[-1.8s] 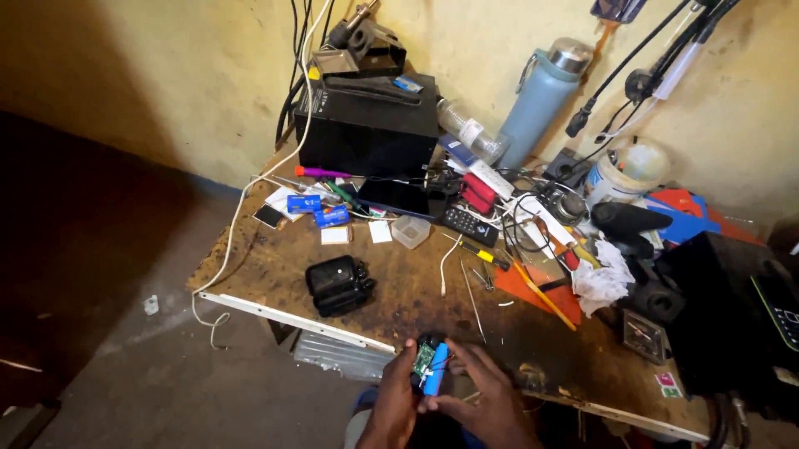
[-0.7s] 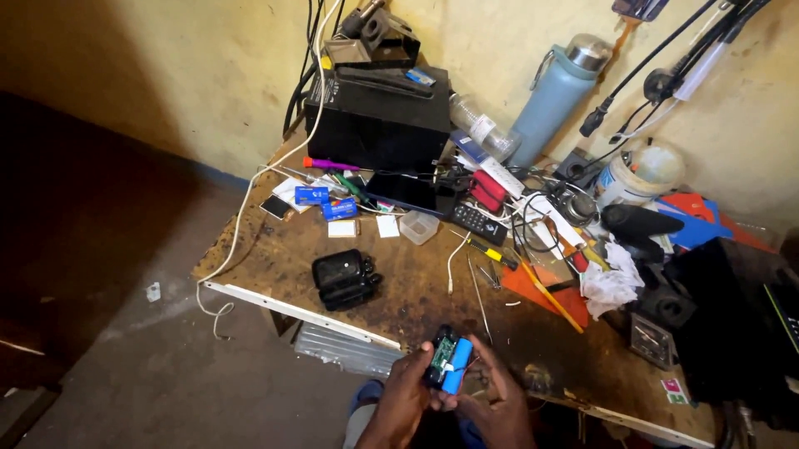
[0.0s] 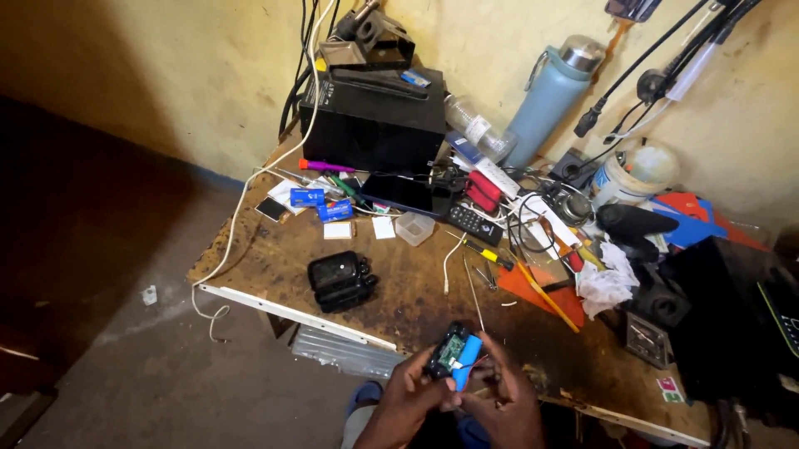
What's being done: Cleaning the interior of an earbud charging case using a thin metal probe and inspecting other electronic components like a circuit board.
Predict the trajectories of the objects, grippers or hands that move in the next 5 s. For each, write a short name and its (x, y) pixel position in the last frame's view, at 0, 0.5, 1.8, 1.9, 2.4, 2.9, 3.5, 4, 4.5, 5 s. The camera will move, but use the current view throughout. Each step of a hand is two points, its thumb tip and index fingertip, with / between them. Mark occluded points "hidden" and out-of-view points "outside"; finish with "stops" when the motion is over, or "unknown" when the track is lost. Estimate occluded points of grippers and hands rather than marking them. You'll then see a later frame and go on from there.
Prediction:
black earbud case insert with green circuit board: (447, 352) (442, 352) (431, 361) stops
blue cylindrical battery: (466, 363) (455, 371) (450, 372) (450, 372) (453, 373) (454, 377) (456, 379) (455, 379) (458, 379) (491, 384)
left hand: (453, 371)/(461, 345) (443, 354)/(451, 352) (437, 368)/(434, 348) (440, 365)/(439, 349) (445, 369)/(430, 347) (447, 368)/(436, 347) (448, 368)/(439, 345) (446, 369)/(442, 349) (439, 367)/(441, 351) (438, 371)/(446, 352)
right hand: (457, 391)/(483, 335) (449, 400)/(473, 342) (446, 390)/(459, 347) (449, 390)/(460, 347) (452, 376)/(456, 366) (453, 374)/(458, 373) (455, 376)/(458, 375) (454, 376)/(457, 372) (460, 374)/(458, 366) (514, 367)/(484, 357)

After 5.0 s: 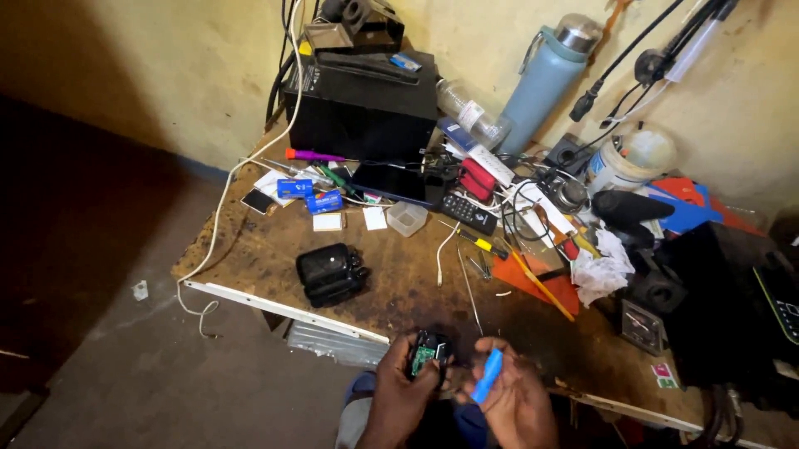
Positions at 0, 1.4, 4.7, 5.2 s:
blue cylindrical battery: (487, 375) (484, 342) hidden hidden
right hand: (510, 358)/(479, 348) (458, 339)/(461, 339) unknown

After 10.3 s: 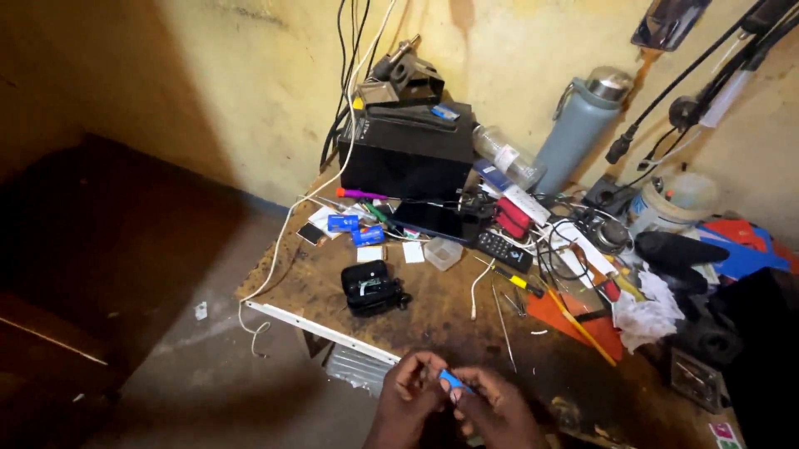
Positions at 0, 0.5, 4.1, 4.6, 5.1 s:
blue cylindrical battery: (456, 383) (455, 327) (422, 324) stops
left hand: (449, 382)/(441, 370) (386, 344)/(398, 345) unknown
right hand: (453, 389)/(446, 379) (456, 335)/(457, 337) outside outside outside

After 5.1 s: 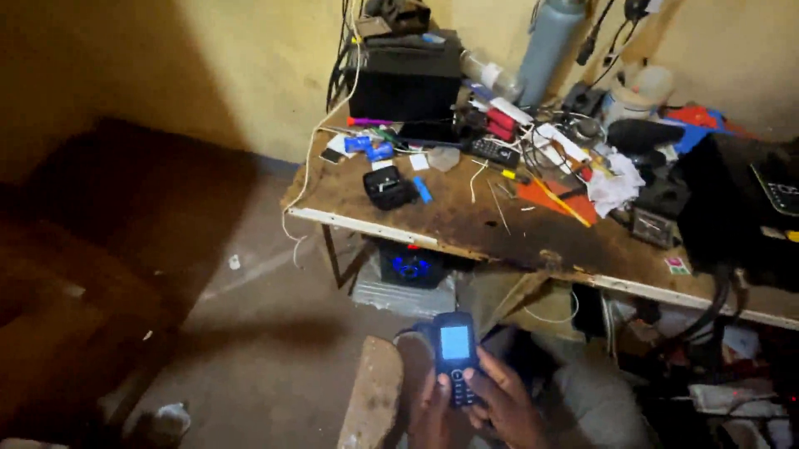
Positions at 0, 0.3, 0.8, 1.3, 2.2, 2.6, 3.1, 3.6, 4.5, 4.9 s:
black keypad phone with lit screen: (456, 358) (458, 359) (456, 359) (457, 360) (459, 366) (459, 365) (460, 365) (461, 366) (467, 370) (469, 372)
left hand: (444, 378)/(463, 365) (445, 377)/(467, 363) (445, 378)/(465, 366) (444, 377)/(466, 368) (454, 380)/(469, 375) (439, 380)/(462, 372) (435, 376)/(468, 362) (439, 376)/(470, 370) (445, 381)/(473, 378) (449, 385)/(464, 367)
right hand: (465, 372)/(453, 348) (467, 374)/(456, 352) (466, 378)/(456, 348) (466, 378)/(457, 351) (469, 384)/(453, 359) (470, 385)/(455, 358) (473, 386)/(458, 355) (474, 386)/(459, 358) (478, 387)/(462, 371) (480, 391)/(465, 367)

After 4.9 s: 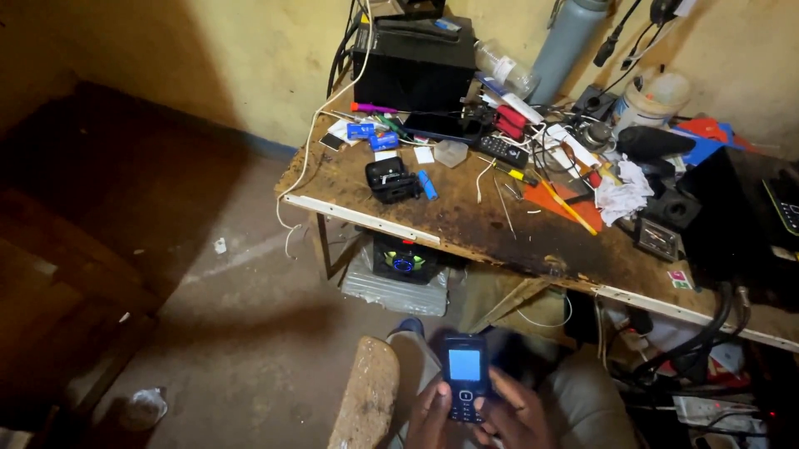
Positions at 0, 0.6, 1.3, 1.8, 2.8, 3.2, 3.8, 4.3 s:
black keypad phone with lit screen: (466, 379) (452, 388) (475, 382) stops
left hand: (445, 393)/(460, 373) (451, 382)/(479, 384) (469, 405)/(488, 371) (473, 405)/(495, 395) stops
right hand: (476, 400)/(461, 372) (440, 424)/(459, 375) (490, 389)/(468, 363) (487, 398)/(468, 365) stops

